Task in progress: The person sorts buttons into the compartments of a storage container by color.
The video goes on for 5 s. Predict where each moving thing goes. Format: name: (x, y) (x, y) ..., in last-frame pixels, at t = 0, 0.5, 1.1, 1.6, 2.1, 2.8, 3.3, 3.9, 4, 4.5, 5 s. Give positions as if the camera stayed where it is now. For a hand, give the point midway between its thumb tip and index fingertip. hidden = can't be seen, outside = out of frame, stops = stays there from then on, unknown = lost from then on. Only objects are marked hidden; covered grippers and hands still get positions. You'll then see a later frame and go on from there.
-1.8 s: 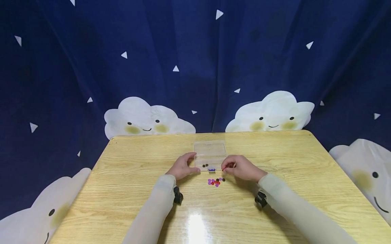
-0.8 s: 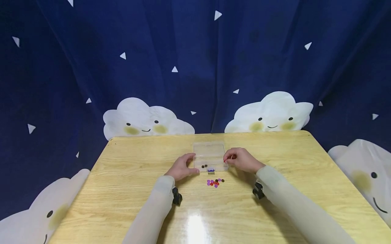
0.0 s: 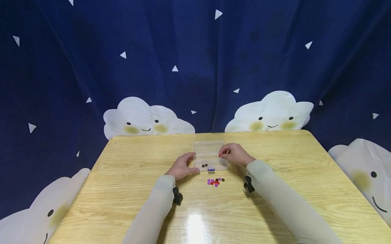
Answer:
right hand: (222, 156) (218, 156) (217, 156) (218, 157) (218, 157) (217, 163) (219, 169) (214, 178) (213, 180) (209, 184) (209, 183)

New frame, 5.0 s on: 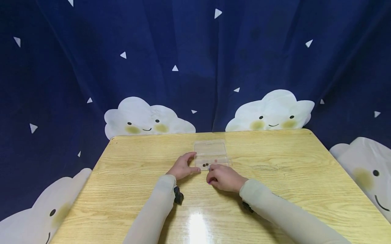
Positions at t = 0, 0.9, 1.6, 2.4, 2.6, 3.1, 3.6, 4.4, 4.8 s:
purple button: hidden hidden hidden (210, 181) (210, 180) (211, 175) (216, 171) (222, 166) (225, 165)
right hand: (210, 183) (211, 184) (210, 184) (211, 180) (211, 178) (212, 174) (218, 172) (224, 166) (227, 164)

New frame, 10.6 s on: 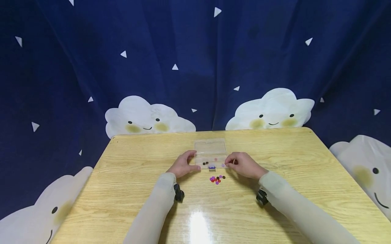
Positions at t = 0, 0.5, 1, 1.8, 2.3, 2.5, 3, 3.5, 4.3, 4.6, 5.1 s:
purple button: (221, 176) (221, 176) (221, 176) (220, 176) (220, 176) (220, 176) (221, 176) (220, 176) (220, 174) (219, 172) (216, 169)
right hand: (228, 165) (228, 170) (225, 175) (222, 176) (223, 176) (223, 177) (224, 177) (223, 177) (221, 175) (221, 172) (218, 170)

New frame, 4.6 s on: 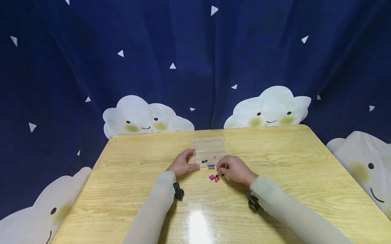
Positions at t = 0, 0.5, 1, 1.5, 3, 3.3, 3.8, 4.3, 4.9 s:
purple button: (218, 170) (215, 167) (215, 167) (218, 165) (221, 157) stops
right hand: (220, 171) (217, 168) (217, 167) (219, 165) (223, 157) stops

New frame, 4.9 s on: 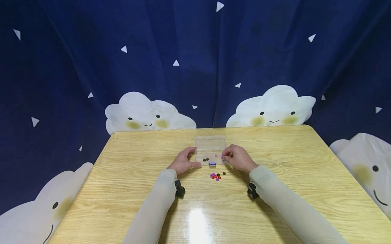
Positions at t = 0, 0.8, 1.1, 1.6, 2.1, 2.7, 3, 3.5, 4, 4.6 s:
right hand: (224, 158) (223, 160) (223, 163) (226, 171) (225, 175) (224, 177) (222, 176) stops

